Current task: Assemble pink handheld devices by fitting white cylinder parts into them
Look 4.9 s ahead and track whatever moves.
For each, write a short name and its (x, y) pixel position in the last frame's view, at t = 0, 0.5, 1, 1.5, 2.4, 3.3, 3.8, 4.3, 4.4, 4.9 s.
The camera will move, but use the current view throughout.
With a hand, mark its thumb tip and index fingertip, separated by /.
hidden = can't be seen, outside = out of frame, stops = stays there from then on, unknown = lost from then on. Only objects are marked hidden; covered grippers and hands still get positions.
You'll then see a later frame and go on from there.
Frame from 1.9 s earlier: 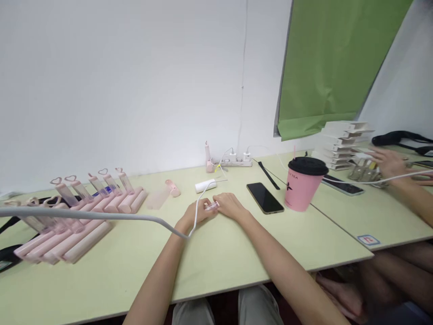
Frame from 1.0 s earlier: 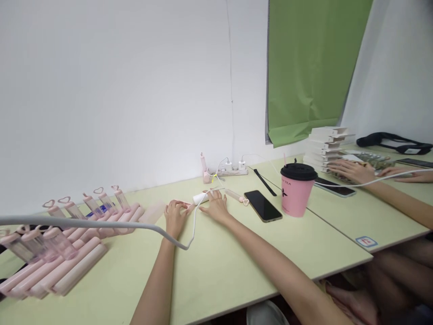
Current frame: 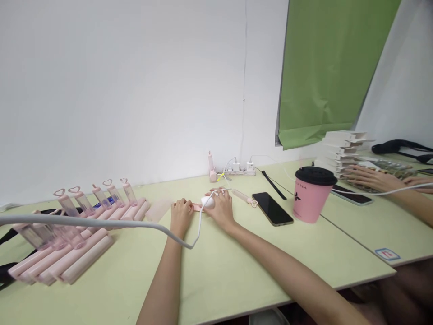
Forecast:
pink roller housing: (197, 208) (204, 211) (207, 205) hidden hidden (212, 206) (215, 207) (213, 203) stops
left hand: (192, 207)/(192, 208) (206, 212)/(199, 199) (208, 209)/(205, 194) (215, 212)/(210, 198) (216, 211)/(211, 198) (206, 204)/(203, 198) (213, 210)/(201, 194) (214, 213)/(208, 192) (214, 213)/(208, 194) (215, 209)/(207, 195)
right hand: (204, 203)/(207, 196) (207, 207)/(211, 201) (210, 202)/(210, 194) (211, 202)/(211, 197) (211, 201)/(215, 200) (219, 190)/(215, 186) (218, 192)/(213, 188) (209, 199)/(207, 193) (209, 198)/(208, 195) (213, 198)/(208, 196)

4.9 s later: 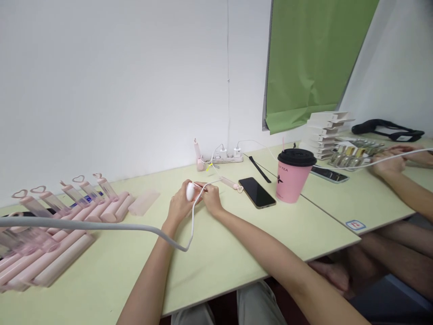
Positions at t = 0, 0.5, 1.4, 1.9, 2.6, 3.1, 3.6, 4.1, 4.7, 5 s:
white cylinder roller: (190, 190) (198, 189) (200, 194) (186, 193) (176, 192) (181, 194) (184, 197) (183, 194) (181, 193) (175, 192)
pink roller housing: (199, 190) (202, 205) (203, 211) (195, 199) (184, 195) (189, 197) (192, 201) (191, 198) (190, 196) (185, 195)
clear handle with pink heart loop: (230, 183) (230, 183) (230, 183) (225, 182) (199, 193) (199, 195) (200, 203) (200, 195) (201, 195) (202, 190)
left hand: (201, 197)/(192, 184) (205, 196)/(196, 186) (207, 202)/(195, 188) (195, 193)/(185, 189) (183, 189)/(184, 190) (189, 190)/(188, 191) (192, 193)/(189, 193) (191, 190)/(188, 190) (192, 191)/(187, 189) (185, 189)/(179, 188)
right hand: (198, 187)/(193, 185) (206, 184)/(200, 185) (203, 186)/(199, 190) (222, 185)/(223, 179) (197, 194)/(197, 190) (198, 200)/(199, 193) (197, 205)/(201, 197) (200, 199)/(200, 192) (198, 200)/(200, 192) (209, 181)/(209, 185)

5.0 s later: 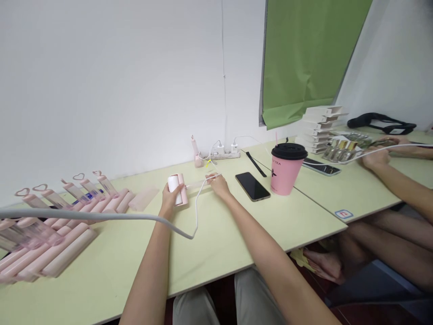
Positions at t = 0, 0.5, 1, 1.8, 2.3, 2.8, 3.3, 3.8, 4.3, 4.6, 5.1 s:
white cylinder roller: (173, 187) (174, 187) (192, 186) (180, 191) (172, 192) (179, 184) (187, 187) (229, 199) (185, 173) (189, 187) (225, 211)
pink roller housing: (183, 190) (183, 190) (200, 190) (188, 192) (180, 194) (186, 185) (194, 188) (236, 198) (191, 173) (196, 186) (233, 211)
clear handle with pink heart loop: (200, 184) (201, 187) (213, 186) (202, 184) (192, 190) (197, 187) (204, 187) (243, 190) (199, 174) (204, 178) (242, 204)
translucent pink roller cover: (143, 199) (143, 199) (143, 199) (143, 199) (143, 199) (150, 193) (160, 190) (162, 188) (148, 179) (150, 181) (152, 179)
left hand: (183, 184)/(177, 183) (184, 184)/(180, 185) (205, 186)/(200, 187) (190, 186)/(190, 188) (181, 186)/(184, 193) (153, 198)/(142, 192) (163, 187)/(157, 188) (162, 186)/(158, 189) (147, 187)/(143, 184) (148, 187)/(146, 185) (149, 187)/(147, 184)
right hand: (206, 175)/(207, 180) (214, 181)/(213, 177) (225, 177)/(227, 178) (213, 171)/(209, 169) (199, 193)/(195, 185) (200, 191)/(198, 186) (206, 189)/(205, 184) (239, 192)/(251, 190) (196, 175)/(199, 175) (217, 171)/(205, 173) (246, 201)/(242, 196)

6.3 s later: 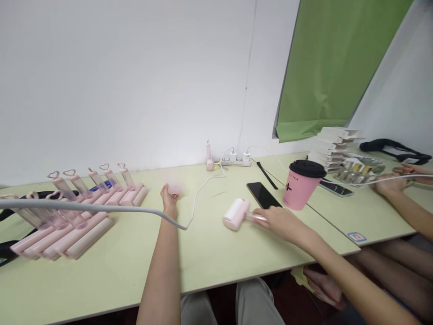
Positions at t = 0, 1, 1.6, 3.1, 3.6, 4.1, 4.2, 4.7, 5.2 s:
white cylinder roller: (232, 212) (202, 182) (203, 184) hidden hidden hidden hidden hidden hidden
pink roller housing: (240, 215) (208, 185) (210, 188) (208, 192) (197, 187) (196, 172) (198, 169) (204, 164) (204, 164)
clear handle with pink heart loop: (256, 218) (219, 189) (221, 189) (220, 190) (213, 189) (191, 158) (193, 156) (202, 151) (202, 151)
translucent pink roller cover: (175, 190) (193, 185) (196, 183) hidden (192, 184) (192, 173) (197, 170) (204, 168) (204, 168)
left hand: (167, 185)/(169, 184) (191, 185)/(190, 178) (194, 186)/(192, 180) unknown
right hand: (253, 219)/(255, 215) (217, 192)/(217, 187) (221, 191)/(221, 189) (219, 193)/(221, 191) (223, 181)/(215, 182) (215, 201)/(211, 202) (215, 200)/(211, 201) (215, 198)/(212, 198) (216, 194)/(213, 195)

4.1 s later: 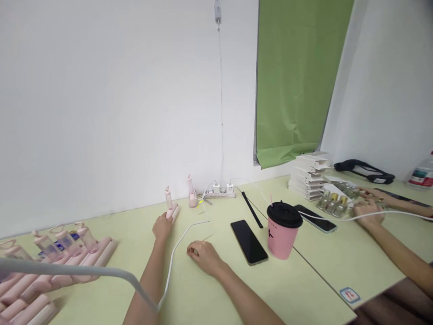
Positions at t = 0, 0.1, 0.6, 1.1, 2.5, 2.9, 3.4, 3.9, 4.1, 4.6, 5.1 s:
pink roller housing: (175, 213) (179, 208) (186, 200) stops
clear handle with pink heart loop: (169, 199) (171, 195) (183, 187) stops
translucent pink roller cover: (170, 215) (176, 211) (186, 205) stops
pink roller head with white cylinder: (104, 254) (104, 254) (104, 254) (104, 254) (104, 254) (104, 254) (102, 257) (147, 253) (166, 251) (165, 245) (161, 254)
clear handle with pink heart loop: (87, 237) (87, 237) (87, 237) (87, 237) (87, 237) (87, 237) (86, 238) (172, 260) (185, 251) (185, 245) (183, 250)
translucent pink roller cover: (106, 256) (106, 256) (106, 256) (106, 256) (106, 256) (106, 256) (106, 258) (145, 256) (161, 253) (121, 242) (114, 263)
left hand: (170, 217)/(169, 217) (177, 211)/(175, 212) (179, 208)/(169, 204) (135, 271)/(135, 253) (188, 201)/(186, 201) (183, 204)/(178, 196) (94, 267)/(78, 264) (141, 278)/(149, 263) (146, 254)/(145, 247) (131, 242)/(118, 240) (144, 239)/(141, 231)
right hand: (193, 255)/(189, 258) (194, 253)/(188, 255) (194, 250)/(190, 251) (194, 246)/(191, 247) (197, 250)/(191, 251) (196, 249)/(191, 249) (193, 245)/(191, 248) (184, 267)/(178, 249) (190, 257)/(185, 251) (192, 248)/(187, 241) (187, 256)/(183, 246)

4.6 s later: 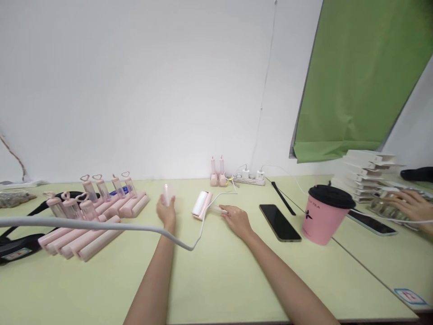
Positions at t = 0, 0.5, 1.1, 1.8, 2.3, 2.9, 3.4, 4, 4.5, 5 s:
pink roller head with white cylinder: (202, 204) (200, 208) (180, 194) (185, 215) (185, 215) (185, 215) (185, 215) (185, 215) (186, 216) (220, 209)
clear handle with pink heart loop: (218, 210) (216, 213) (226, 210) (219, 216) (220, 214) (222, 219) (219, 215) (225, 216) (223, 214) (251, 214)
translucent pink roller cover: (166, 195) (162, 207) stops
left hand: (174, 197)/(164, 194) (186, 194)/(182, 190) (185, 196)/(173, 194) (208, 222)/(220, 209) (202, 211)/(209, 200) (217, 222)/(214, 220) (219, 218)/(215, 224) (222, 220)/(219, 203) (194, 212)/(191, 202) (219, 213)/(220, 201)
right hand: (224, 213)/(220, 207) (220, 217)/(216, 210) (233, 212)/(233, 213) (227, 213)/(224, 210) (228, 216)/(226, 212) (223, 220)/(224, 219) (221, 217)/(222, 223) (234, 209)/(238, 203) (224, 218)/(220, 210) (220, 204)/(215, 199)

